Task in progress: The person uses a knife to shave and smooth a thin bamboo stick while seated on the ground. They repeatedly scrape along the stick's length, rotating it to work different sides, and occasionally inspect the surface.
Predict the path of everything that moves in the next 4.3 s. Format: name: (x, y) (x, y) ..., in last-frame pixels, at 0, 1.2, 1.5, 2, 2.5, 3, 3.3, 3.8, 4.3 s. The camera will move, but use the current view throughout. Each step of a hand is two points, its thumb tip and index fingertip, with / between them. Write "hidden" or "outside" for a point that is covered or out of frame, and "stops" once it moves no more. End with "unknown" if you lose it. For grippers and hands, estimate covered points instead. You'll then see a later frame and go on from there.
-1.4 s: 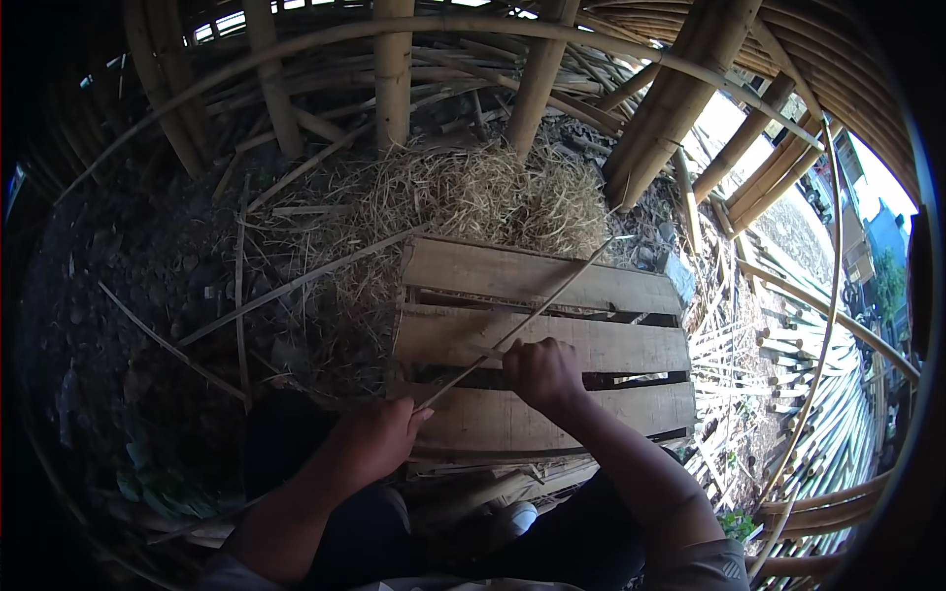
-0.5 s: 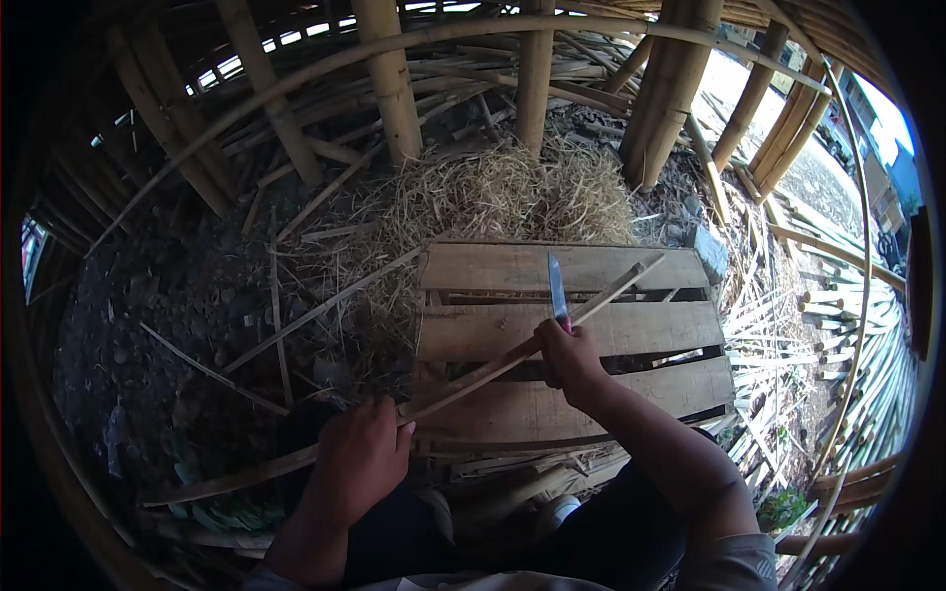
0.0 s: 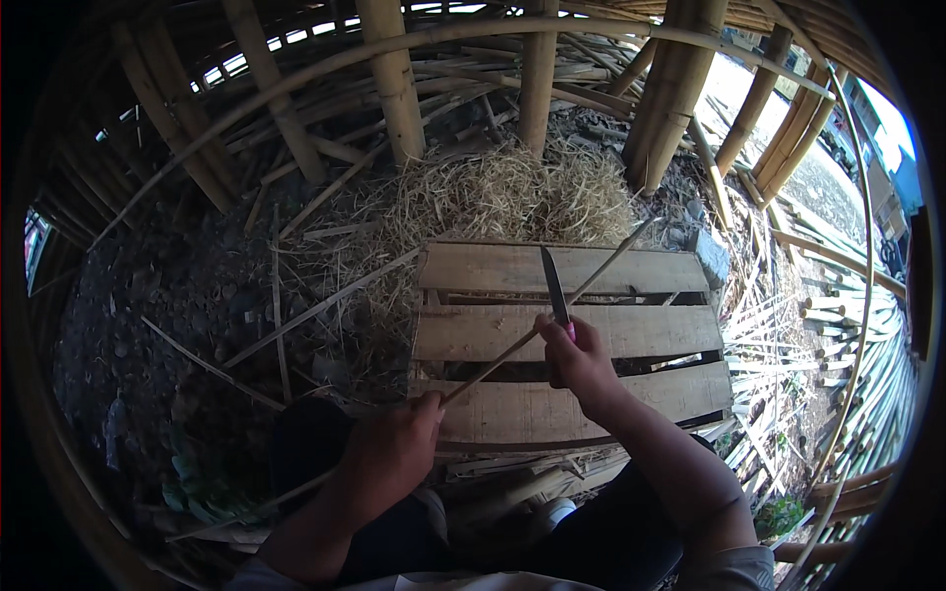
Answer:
thin bamboo stick: (446, 399) (417, 365) (414, 363) (413, 364) (417, 367) (416, 371) (412, 368) (418, 370) (410, 358)
small knife with pink handle: (560, 307) (514, 334) (601, 320) (571, 323) (518, 319) (548, 288) (584, 281) (634, 306) (491, 348)
left hand: (441, 416)/(431, 413) (409, 375)/(402, 384) (408, 375)/(401, 385) (402, 376)/(403, 380) (405, 379)/(405, 385) (405, 382)/(405, 388) (405, 382)/(397, 390) (406, 380)/(405, 387) (404, 367)/(400, 377)
right hand: (557, 313)/(546, 333) (545, 369)/(536, 334) (591, 352)/(598, 320) (574, 347)/(581, 317) (548, 348)/(535, 311) (573, 307)/(566, 284) (593, 308)/(590, 283) (637, 333)/(639, 326) (533, 368)/(501, 341)

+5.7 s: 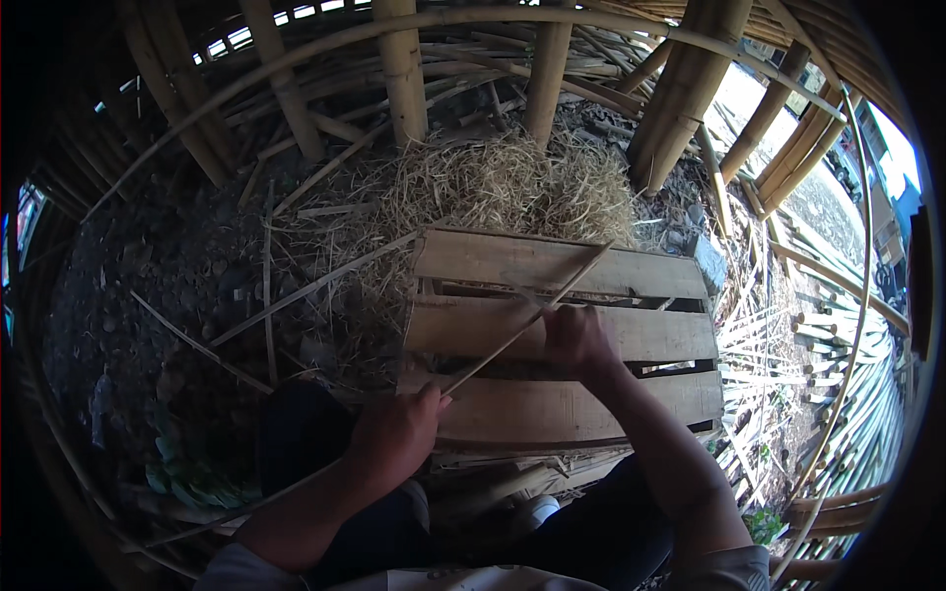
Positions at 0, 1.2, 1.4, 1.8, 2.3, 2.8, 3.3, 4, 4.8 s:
small knife with pink handle: (541, 306) (469, 363) (458, 371) (500, 327) (482, 354) (480, 356) (469, 347) (467, 365) (491, 333)
left hand: (444, 404)/(428, 408) (447, 396)/(432, 402) (446, 396)/(430, 403) (443, 397)/(427, 407) (442, 397)/(427, 408) (442, 392)/(430, 404) (443, 385)/(431, 399) (442, 390)/(431, 402) (445, 396)/(431, 407)
right hand: (529, 334)/(539, 340) (475, 361)/(504, 379) (472, 365)/(499, 381) (502, 344)/(523, 353) (500, 348)/(527, 362) (487, 352)/(515, 367) (477, 360)/(501, 371) (494, 351)/(519, 359) (502, 340)/(524, 346)

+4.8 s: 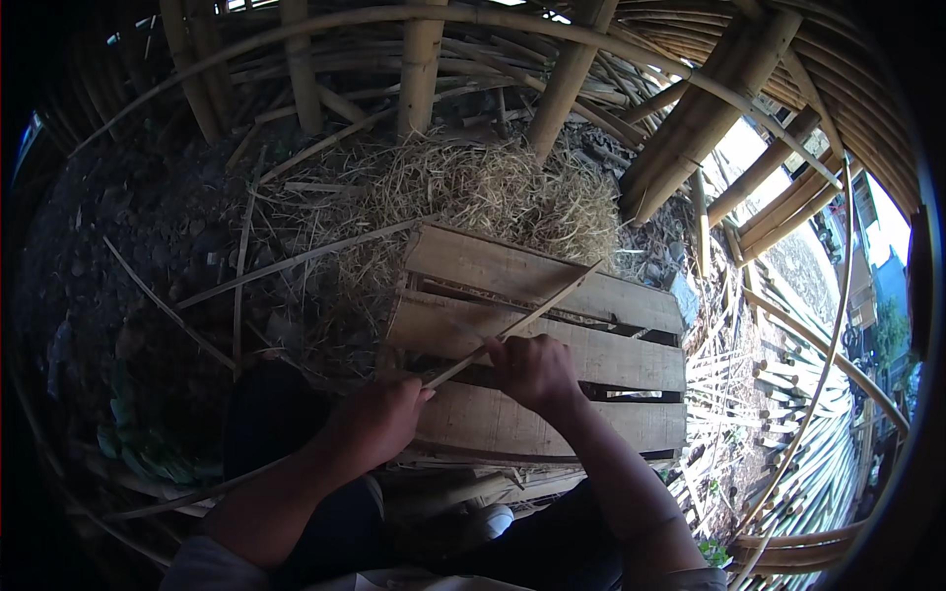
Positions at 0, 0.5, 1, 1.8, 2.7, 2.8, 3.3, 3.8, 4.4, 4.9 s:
thin bamboo stick: (430, 386) (429, 388) (430, 393) (434, 387) (423, 390) (418, 391) (415, 382) (409, 385) (407, 385) (417, 378)
small knife with pink handle: (482, 338) (500, 333) (527, 317) (465, 357) (516, 317) (487, 339) (487, 334) (454, 346) (442, 355) (466, 346)
left hand: (429, 396)/(412, 404) (430, 399)/(410, 407) (428, 404)/(411, 409) (431, 400)/(414, 404) (422, 401)/(404, 406) (419, 401)/(401, 406) (413, 393)/(395, 401) (409, 393)/(389, 402) (409, 394)/(389, 403) (415, 388)/(395, 397)
right hand: (492, 347)/(513, 357) (501, 342)/(526, 360) (533, 323)/(550, 340) (485, 360)/(512, 375) (517, 336)/(539, 351) (511, 336)/(536, 353) (485, 346)/(510, 365) (476, 351)/(504, 373) stops

